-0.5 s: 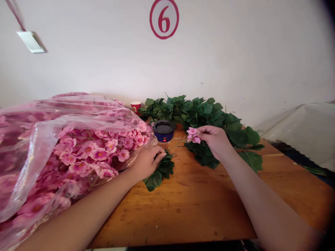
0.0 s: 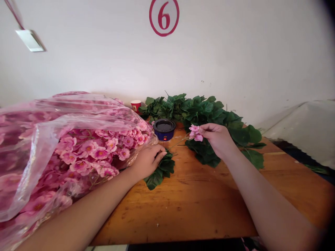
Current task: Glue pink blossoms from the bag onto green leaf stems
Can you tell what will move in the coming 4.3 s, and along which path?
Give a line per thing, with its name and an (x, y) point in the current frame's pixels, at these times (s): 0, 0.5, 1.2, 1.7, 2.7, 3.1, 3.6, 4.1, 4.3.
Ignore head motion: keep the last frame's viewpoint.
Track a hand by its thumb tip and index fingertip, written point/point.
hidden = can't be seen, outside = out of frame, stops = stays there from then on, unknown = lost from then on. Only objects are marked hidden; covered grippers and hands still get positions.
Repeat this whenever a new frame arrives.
pink blossom sprig: (195, 133) (195, 134) (191, 134) (191, 141) (186, 143) (187, 145) (187, 145) (186, 146) (185, 147)
left hand: (165, 152)/(164, 155) (166, 153)/(164, 155) (165, 153)/(166, 155) (165, 154)/(165, 156) (163, 156)/(163, 159) (164, 156)/(161, 159) (164, 158)/(162, 160) stops
right hand: (196, 129)/(196, 130) (196, 130)/(195, 131) (195, 129)/(189, 129) (185, 145)/(186, 146) (181, 148)/(185, 151) (183, 152)/(187, 152) (184, 153)/(185, 153) (183, 154)/(185, 155) (181, 154)/(185, 154)

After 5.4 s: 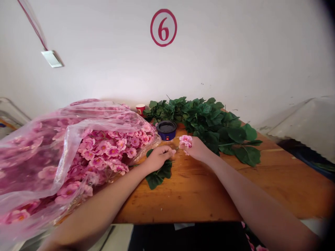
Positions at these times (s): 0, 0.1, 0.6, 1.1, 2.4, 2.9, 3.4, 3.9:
green leaf stem: (160, 172) (160, 172) (160, 173) (159, 174) (159, 175) (161, 168) (165, 164) (165, 160)
pink blossom sprig: (186, 142) (184, 144) (185, 146) (182, 147) (183, 147) (190, 138) (194, 133) (191, 128)
left hand: (176, 151)/(172, 159) (175, 151)/(172, 158) (176, 153)/(172, 160) (174, 155)/(168, 161) (176, 156)/(171, 162) (169, 152)/(168, 154) (168, 154)/(168, 150) (166, 150)/(165, 145)
right hand: (180, 146)/(183, 147) (181, 148)/(184, 150) (180, 152)/(183, 154) (179, 155)/(181, 155) (179, 154)/(183, 155) (182, 142)/(184, 144) (185, 134)/(189, 134) (194, 126)/(199, 118)

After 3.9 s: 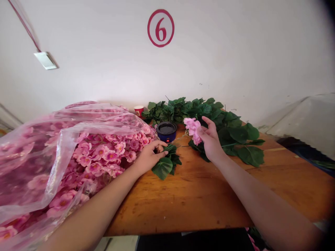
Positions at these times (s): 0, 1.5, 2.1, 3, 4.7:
green leaf stem: (167, 163) (151, 144) (162, 151) (167, 157) (160, 169)
pink blossom sprig: (193, 129) (139, 86) (165, 86) (192, 94) (193, 158)
left hand: (168, 152)/(167, 147) (145, 138)/(145, 138) (156, 144)/(153, 145) (165, 154)/(161, 150) unknown
right hand: (197, 127)/(201, 119) (161, 170)/(159, 174) (167, 164)/(163, 166) (169, 163)/(165, 164) (167, 173)/(166, 177)

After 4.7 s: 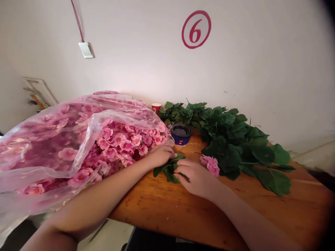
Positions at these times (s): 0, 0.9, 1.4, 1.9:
green leaf stem: (171, 168) (171, 174) (167, 187) (170, 180)
right hand: (177, 173)/(176, 178) (174, 184)/(170, 189) (136, 166)/(133, 157) (159, 149)/(163, 155)

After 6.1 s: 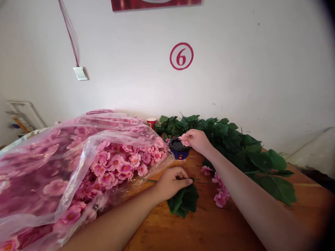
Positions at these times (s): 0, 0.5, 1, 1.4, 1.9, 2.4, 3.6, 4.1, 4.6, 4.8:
green leaf stem: (183, 199) (184, 198) (184, 198) (182, 196) (179, 188) (178, 184) stops
pink blossom sprig: (220, 191) (220, 191) (220, 191) (220, 191) (215, 182) stops
pink blossom sprig: (185, 140) (183, 140) (182, 139) (184, 138) (187, 139) (207, 160) stops
left hand: (193, 180)/(186, 181) (193, 180)/(188, 183) (192, 180)/(188, 183) (190, 179)/(186, 182) (184, 170)/(183, 173) stops
right hand: (184, 138)/(184, 141) (184, 139)/(182, 141) (183, 138)/(181, 141) (183, 137)/(183, 139) (183, 136)/(184, 138) (206, 155)/(206, 155) stops

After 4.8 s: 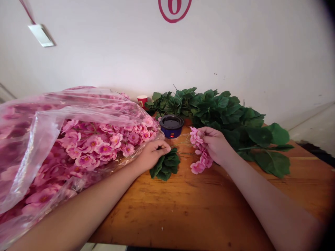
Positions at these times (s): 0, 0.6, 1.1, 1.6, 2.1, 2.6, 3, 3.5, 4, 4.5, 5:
green leaf stem: (166, 165) (166, 165) (166, 165) (165, 168) (165, 169) (165, 170) (166, 168) (176, 159) (177, 167) (175, 163) (172, 155)
pink blossom sprig: (202, 162) (202, 162) (202, 162) (202, 162) (202, 162) (202, 162) (202, 162) (216, 168) (221, 173) (220, 174) (207, 166)
pink blossom sprig: (196, 137) (194, 138) (194, 140) (192, 142) (189, 147) (188, 147) (193, 139) (205, 131) (204, 131) (203, 130) (191, 113)
left hand: (171, 149)/(171, 152) (171, 150)/(171, 153) (171, 150)/(171, 152) (170, 152)/(171, 155) (170, 155)/(169, 157) (170, 156)/(170, 158) (172, 153)/(170, 153) (170, 147)/(170, 151) (172, 161)/(174, 155) (170, 153)/(171, 148) (162, 144)/(161, 142)
right hand: (196, 134)/(197, 134) (193, 136)/(193, 134) (189, 151)/(186, 139) (187, 151)/(192, 153) (184, 155)/(191, 157) (184, 156)/(190, 158) (184, 147)/(189, 148) (198, 132)/(199, 130) (200, 131)/(200, 127) (205, 125)/(197, 124) (201, 124)/(191, 124)

